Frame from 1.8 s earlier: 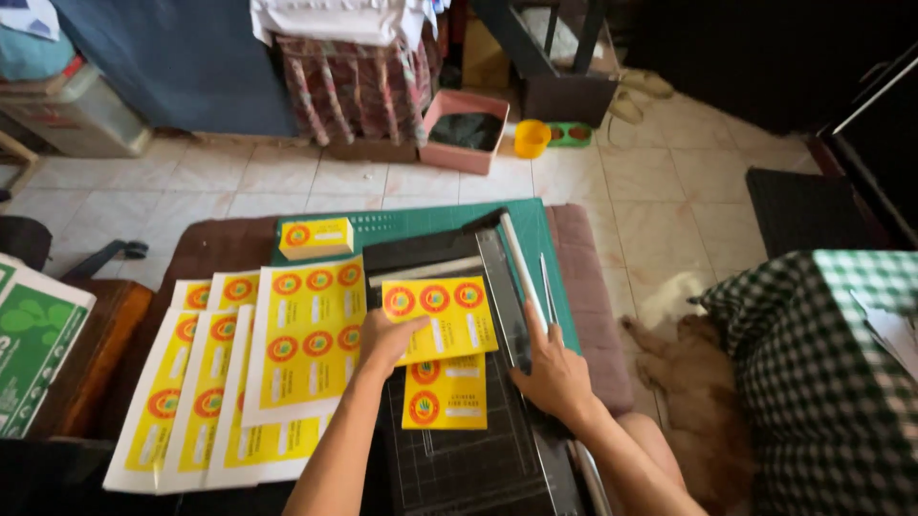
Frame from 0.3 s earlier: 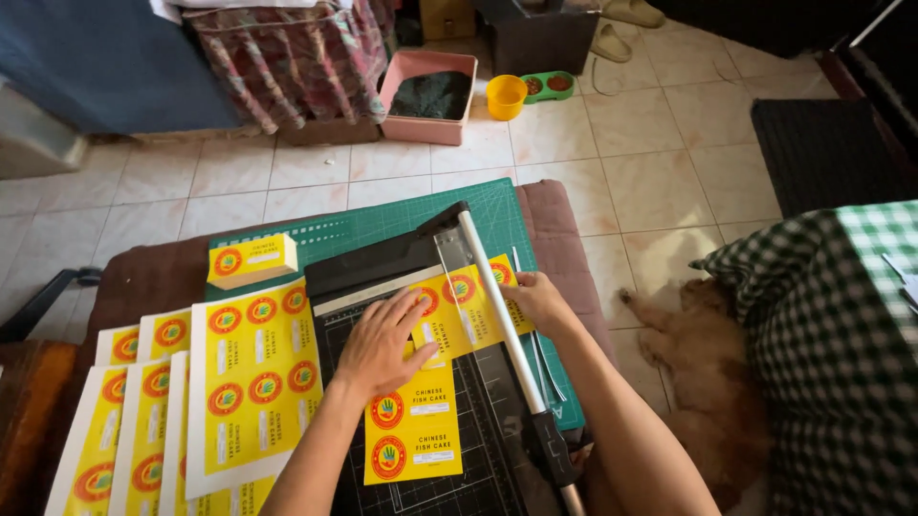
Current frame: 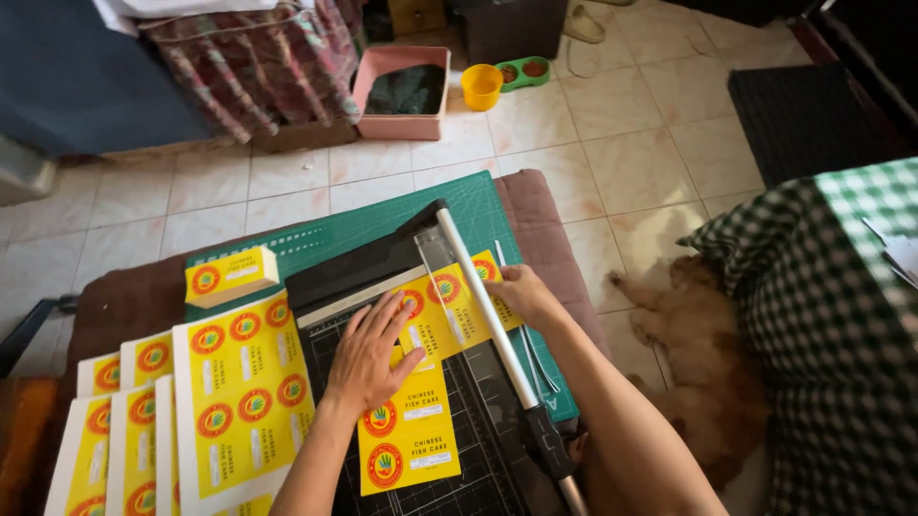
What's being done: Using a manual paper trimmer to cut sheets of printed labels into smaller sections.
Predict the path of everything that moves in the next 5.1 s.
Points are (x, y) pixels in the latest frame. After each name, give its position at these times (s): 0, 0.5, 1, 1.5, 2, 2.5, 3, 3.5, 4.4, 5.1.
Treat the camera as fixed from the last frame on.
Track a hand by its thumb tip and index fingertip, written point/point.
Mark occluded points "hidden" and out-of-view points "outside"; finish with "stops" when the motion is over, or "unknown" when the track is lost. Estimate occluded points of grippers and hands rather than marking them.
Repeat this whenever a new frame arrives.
left hand: (424, 350)/(414, 305) (423, 352)/(414, 306) (424, 352)/(413, 304) (423, 351)/(412, 306) (423, 351)/(412, 307) (424, 352)/(412, 307) (425, 353)/(412, 307) (426, 353)/(412, 307) (448, 321)/(443, 304) (443, 288)/(437, 262)

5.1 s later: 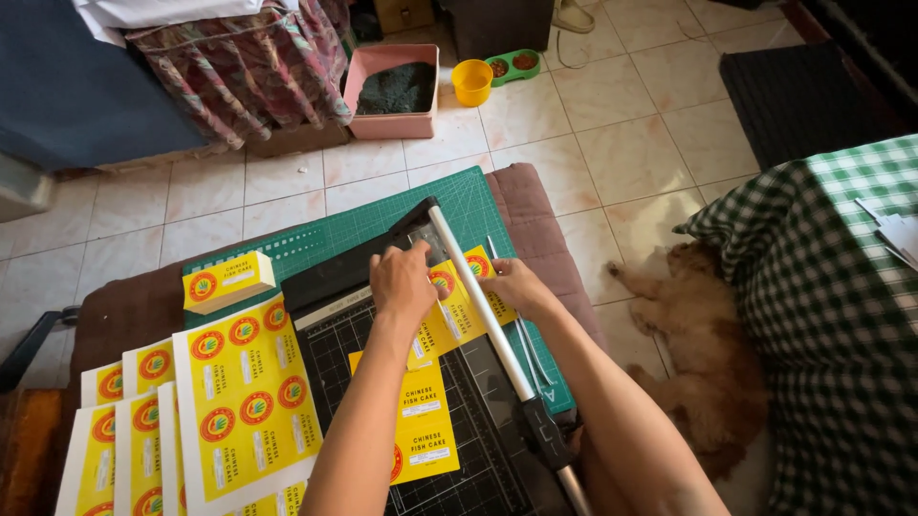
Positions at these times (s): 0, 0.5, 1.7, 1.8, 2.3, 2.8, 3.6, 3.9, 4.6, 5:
yellow label strip: (449, 308) (446, 304) (447, 307) (448, 307) (439, 308) (438, 319) (423, 334) (421, 335) (451, 313) (453, 314)
yellow label strip: (415, 411) (415, 411) (415, 411) (415, 411) (415, 411) (415, 411) (415, 411) (415, 411) (415, 411) (427, 436)
black trimmer blade slider: (544, 433) (544, 433) (492, 335) (489, 323) (471, 286) (439, 218) (435, 235) (445, 241) (544, 428) (544, 428)
left hand: (437, 286)/(430, 261) (449, 298)/(392, 212) (451, 291)/(400, 220) (451, 293)/(400, 219) (449, 293)/(398, 220) (438, 301)/(395, 221) (438, 365)/(418, 329) (436, 367)/(414, 329) (443, 347)/(436, 300) (436, 362)/(422, 316)
right hand: (468, 283)/(472, 278) (473, 283)/(481, 272) (476, 335)/(504, 337) (470, 325)/(500, 327) (452, 292)/(481, 290) (423, 227)/(451, 207) (454, 248)/(464, 240) (441, 249)/(452, 236) (535, 314)/(536, 309) (467, 293)/(471, 298)

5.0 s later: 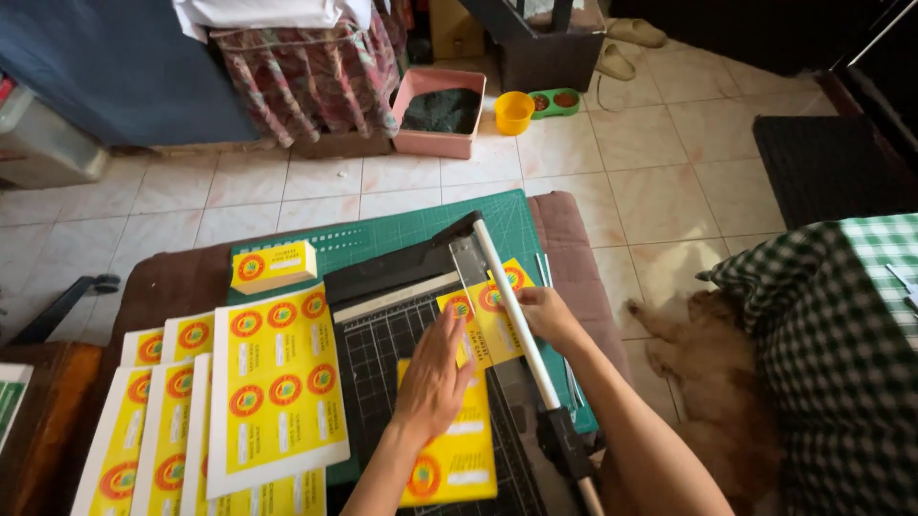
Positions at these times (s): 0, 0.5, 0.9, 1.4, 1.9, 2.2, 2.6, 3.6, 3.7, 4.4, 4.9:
yellow label strip: (486, 318) (496, 303) stops
yellow label strip: (450, 431) (426, 452) stops
left hand: (470, 360)/(462, 315) (483, 341)/(471, 300) (486, 338)/(464, 293) (482, 337)/(465, 292) (481, 339)/(463, 293) (482, 339)/(463, 293) (481, 339)/(463, 294) (480, 338)/(463, 293) (480, 338)/(463, 293) (478, 333)/(474, 296) (475, 300)/(471, 303)
right hand: (499, 301)/(502, 307) (510, 290)/(509, 294) stops

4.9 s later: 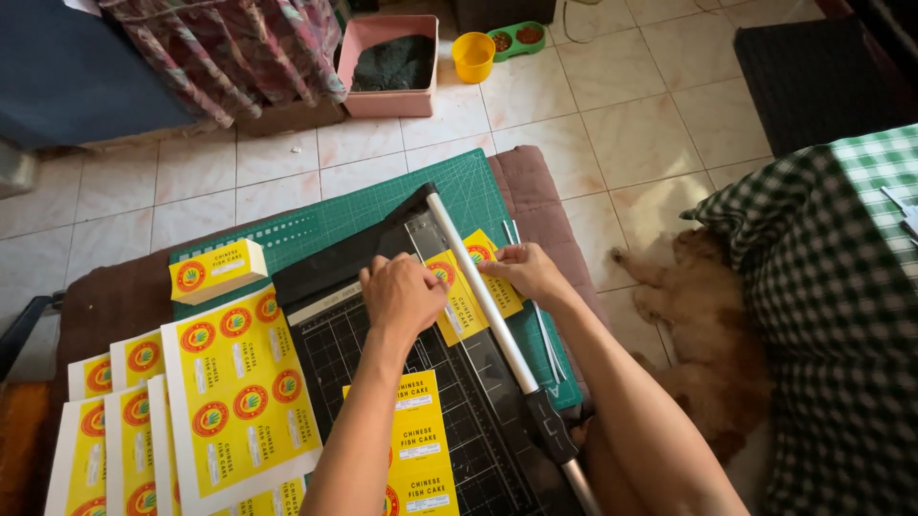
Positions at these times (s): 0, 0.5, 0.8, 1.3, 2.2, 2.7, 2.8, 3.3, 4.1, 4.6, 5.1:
yellow label strip: (470, 287) (471, 287) (468, 293) (468, 289) (458, 302) (424, 334) (411, 336) (364, 356) (342, 356) (322, 381) (383, 467)
black trimmer blade slider: (548, 426) (548, 426) (538, 421) (502, 328) (441, 203) (440, 220) stops
small bunch of yellow labels: hidden hidden (501, 270) (501, 270) (495, 259) (492, 254) (494, 254) (506, 256) (515, 266) (552, 239) hidden
left hand: (441, 286)/(438, 289) (429, 281)/(380, 204) (444, 286)/(384, 211) (447, 286)/(386, 211) (448, 293)/(386, 213) (421, 335)/(341, 253) (407, 335)/(338, 271) (346, 358)/(277, 342) (327, 367)/(289, 361) (295, 391)/(282, 375) (379, 494)/(345, 463)
right hand: (474, 266)/(484, 273) (488, 256)/(502, 245) (517, 425)/(550, 385) (480, 325)/(510, 324) (417, 205)/(446, 202) (505, 279)/(514, 253) (504, 275)/(512, 259) (492, 265)/(513, 237) (514, 265)/(529, 258) (548, 245)/(555, 225) (402, 508)/(392, 467)

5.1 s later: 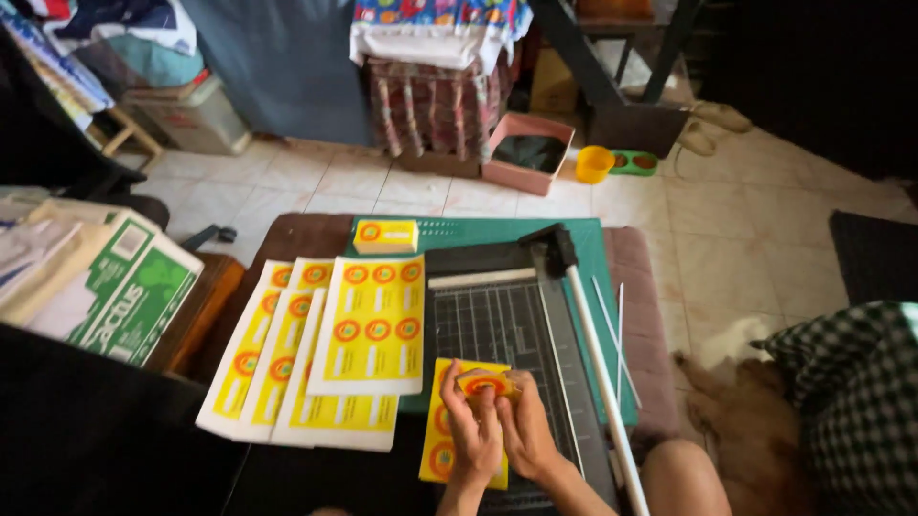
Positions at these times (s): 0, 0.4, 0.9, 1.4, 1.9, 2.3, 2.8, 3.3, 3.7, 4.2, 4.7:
yellow label strip: (485, 384) (494, 412) (499, 411) (505, 409) (459, 383) (408, 257) (382, 234) stops
yellow label strip: (452, 424) (452, 424) (452, 424) (452, 424) (452, 424) (452, 424) (452, 424) (470, 420) (460, 421) (487, 382) (486, 376)
left hand: (486, 391)/(464, 366) (488, 422)/(490, 400) (487, 417)/(496, 414) (490, 411)/(497, 401) (413, 370)/(427, 374) (352, 360)/(354, 352) (362, 358)/(364, 353) (429, 406)/(415, 398) (418, 441)/(418, 428) (464, 398)/(452, 387) (477, 383)/(461, 383)
right hand: (505, 400)/(498, 378) (510, 421)/(509, 383) (510, 416)/(502, 411) (515, 414)/(508, 408) (485, 393)/(487, 390) (426, 257)/(430, 255) (397, 221)/(404, 209) (474, 369)/(479, 341) (467, 381)/(470, 360) (515, 385)/(525, 370) (517, 372)/(526, 367)

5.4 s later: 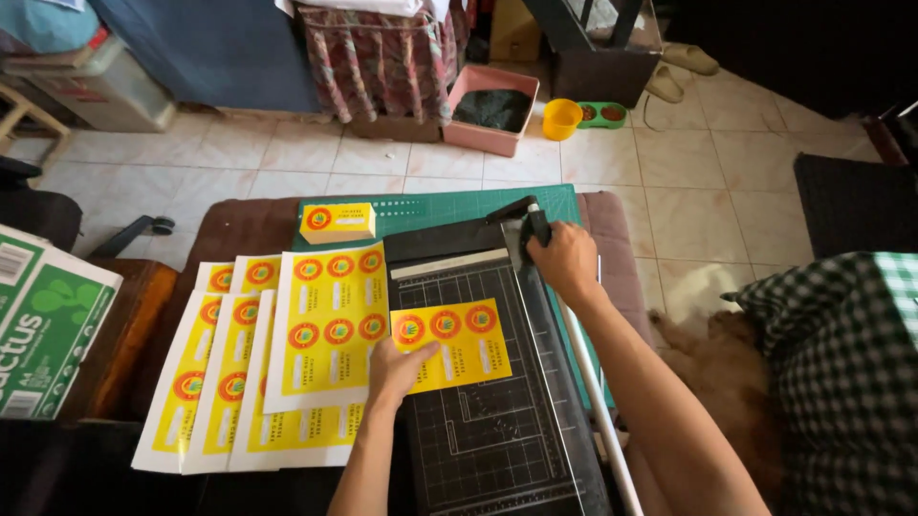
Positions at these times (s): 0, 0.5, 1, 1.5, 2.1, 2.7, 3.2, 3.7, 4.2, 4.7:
yellow label strip: (450, 345) (454, 339) (490, 315) (520, 296) stops
black trimmer blade slider: (538, 229) (586, 411) (590, 396) (603, 418) stops
left hand: (444, 345)/(430, 346) (441, 339)/(428, 345) (478, 316)/(459, 320) (516, 298)/(494, 297) (499, 321)/(496, 281) stops
right hand: (532, 246)/(550, 239) (560, 422)/(597, 344) (558, 409)/(573, 332) (556, 284)/(556, 283) (553, 279)/(552, 274) (554, 274)/(560, 277) (553, 274)/(557, 278) stops

